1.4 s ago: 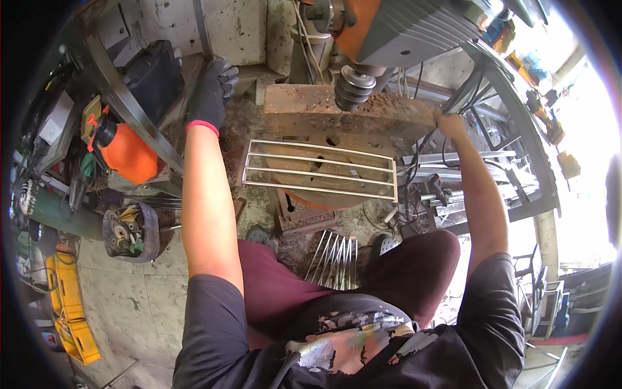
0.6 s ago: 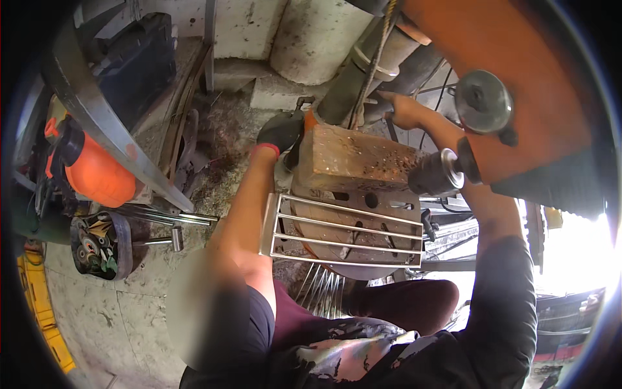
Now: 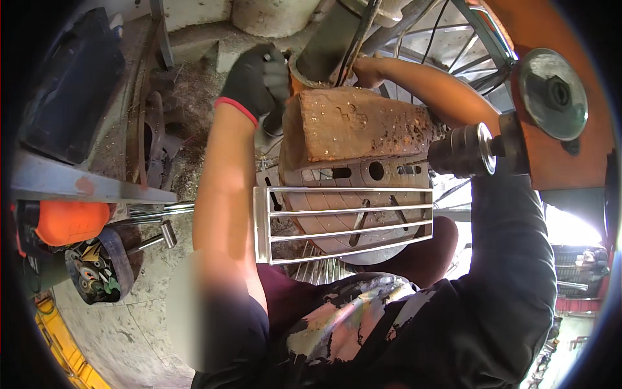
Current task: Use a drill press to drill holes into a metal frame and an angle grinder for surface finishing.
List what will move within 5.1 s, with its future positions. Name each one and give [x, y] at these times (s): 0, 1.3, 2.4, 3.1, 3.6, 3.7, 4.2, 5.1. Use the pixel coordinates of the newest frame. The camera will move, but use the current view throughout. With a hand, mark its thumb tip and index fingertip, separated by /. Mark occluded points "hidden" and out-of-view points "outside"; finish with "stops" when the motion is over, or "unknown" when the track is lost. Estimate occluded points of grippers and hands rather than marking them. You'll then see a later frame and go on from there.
drill table locking lever: [285, 60] [274, 64] [272, 65] [270, 66] [273, 67] [272, 67] [273, 68] [276, 59]
left hand: [274, 46]/[289, 57] [268, 47]/[273, 93] [272, 55]/[266, 84] [261, 61]/[269, 78] [277, 61]/[268, 87] [275, 62]/[269, 83] [272, 55]/[270, 78] [273, 62]/[275, 53]
right hand: [357, 90]/[347, 74] [359, 89]/[348, 80] [357, 68]/[351, 65] [370, 71]/[363, 70] [357, 79]/[344, 72] [365, 71]/[352, 67] [361, 88]/[356, 75] [462, 241]/[471, 224]

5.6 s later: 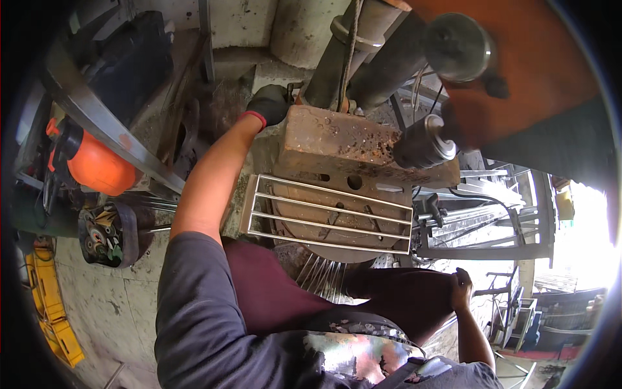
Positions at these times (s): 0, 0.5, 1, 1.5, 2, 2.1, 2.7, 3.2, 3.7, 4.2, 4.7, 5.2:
steel frame with four bars: [328, 214] [328, 214] [342, 219] [285, 194] [252, 174] [245, 162] [255, 130] [263, 132] [264, 135] [259, 137] [259, 134] [262, 132]
wooden backing block: [362, 146] [362, 146] [362, 146] [376, 159] [371, 162] [371, 162] [375, 167] stops
drill press feed handle: hidden hidden hidden [518, 68] [518, 68] [518, 68] [573, 142] [558, 128] [564, 123] [569, 120] [557, 131] [555, 140]
left hand: [289, 105]/[283, 103] [244, 144]/[245, 141] [270, 253]/[273, 247] [251, 203]/[255, 188] [147, 191]/[195, 136] [152, 154]/[198, 119] [204, 107]/[222, 101] [216, 107]/[230, 100] [213, 109]/[228, 102] [209, 113]/[222, 104] [208, 108]/[225, 102] [208, 108]/[226, 99]
right hand: [454, 275]/[458, 270] [446, 258]/[457, 241] [400, 203]/[401, 214] [410, 180]/[430, 154] [392, 200]/[407, 158] [394, 200]/[408, 159] unknown

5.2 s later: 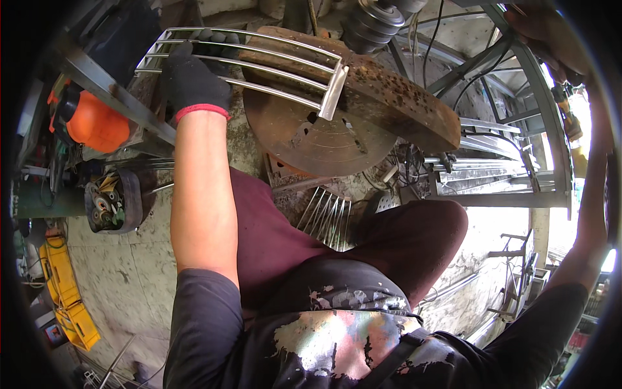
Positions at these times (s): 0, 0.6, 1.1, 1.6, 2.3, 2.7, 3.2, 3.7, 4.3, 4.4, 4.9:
drill press feed handle: [556, 58] [550, 67] [550, 71] [549, 72] [548, 74] [548, 74] [548, 75] [547, 76] [546, 76] [546, 76] [549, 70]
right hand: [517, 14]/[513, 16] [517, 22]/[514, 25] [511, 28]/[526, 41] [509, 40]/[530, 49] [512, 41]/[519, 30] [514, 41]/[517, 21] [513, 46]/[520, 21] [513, 46]/[521, 27] [509, 42]/[520, 36] [511, 39]/[522, 32] [517, 40]/[516, 15]

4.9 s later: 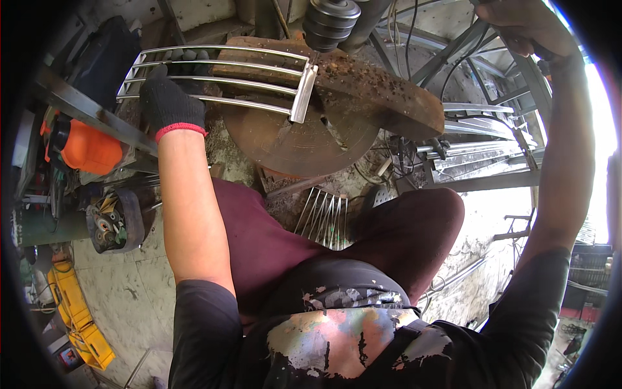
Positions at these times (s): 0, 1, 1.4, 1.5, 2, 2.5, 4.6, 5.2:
steel frame with four bars: [218, 80] [217, 80] [217, 79] [217, 80] [218, 79] [215, 88] [225, 122] [212, 92]
left hand: [162, 66]/[174, 53] [162, 67]/[173, 56] [161, 68]/[173, 55] [161, 67]/[174, 55] [162, 67]/[174, 55] [153, 77]/[167, 60] [148, 95]/[166, 75] [146, 87]/[160, 73]
right hand: [488, 11]/outside [487, 12]/[492, 5] [485, 11]/outside [487, 14]/[489, 0] [488, 3]/[492, 6] unknown

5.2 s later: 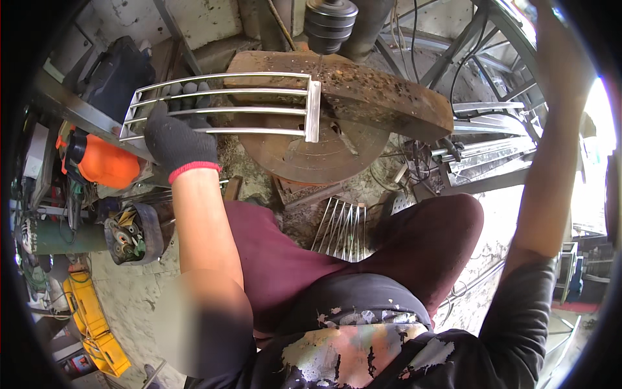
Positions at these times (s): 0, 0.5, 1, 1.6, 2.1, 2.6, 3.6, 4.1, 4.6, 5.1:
steel frame with four bars: [224, 106] [221, 118] [269, 138] [307, 134] [310, 140] stops
left hand: [159, 103]/[172, 90] [163, 106]/[175, 94] [237, 111]/[248, 111] [287, 133]/[263, 159] [239, 101]/[235, 138] [248, 97]/[247, 131] [260, 128]/[270, 110] [272, 120]/[275, 115] [289, 101]/[285, 126] [288, 92]/[286, 115]
right hand: [523, 7]/[532, 4] outside unknown

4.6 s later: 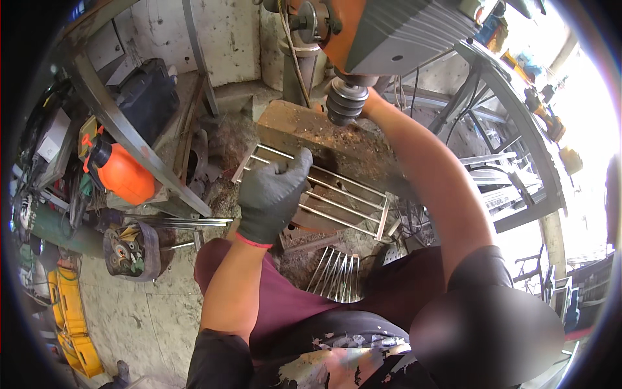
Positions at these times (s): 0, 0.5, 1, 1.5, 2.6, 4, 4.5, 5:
chuck key on a rope: hidden hidden hidden [452, 220] [359, 107] [353, 108] [355, 126] [367, 152]
drill chuck: [346, 101] [346, 101] [346, 101] [346, 101] [333, 102] [319, 93] [328, 101] [345, 106]
left hand: [307, 159]/[299, 179] [306, 151]/[301, 170] [306, 149]/[295, 168] [293, 130]/[283, 106] [333, 97]/[338, 84] [322, 98]/[331, 91] [294, 75]/[333, 83] [339, 88]/[352, 93]
right hand: [321, 95]/[324, 90] [334, 92]/[338, 88] [440, 192]/[440, 184] [444, 228]/[450, 235] [349, 104]/[346, 113] [356, 100]/[360, 109] [356, 115]/[356, 124] [377, 129]/[369, 137]

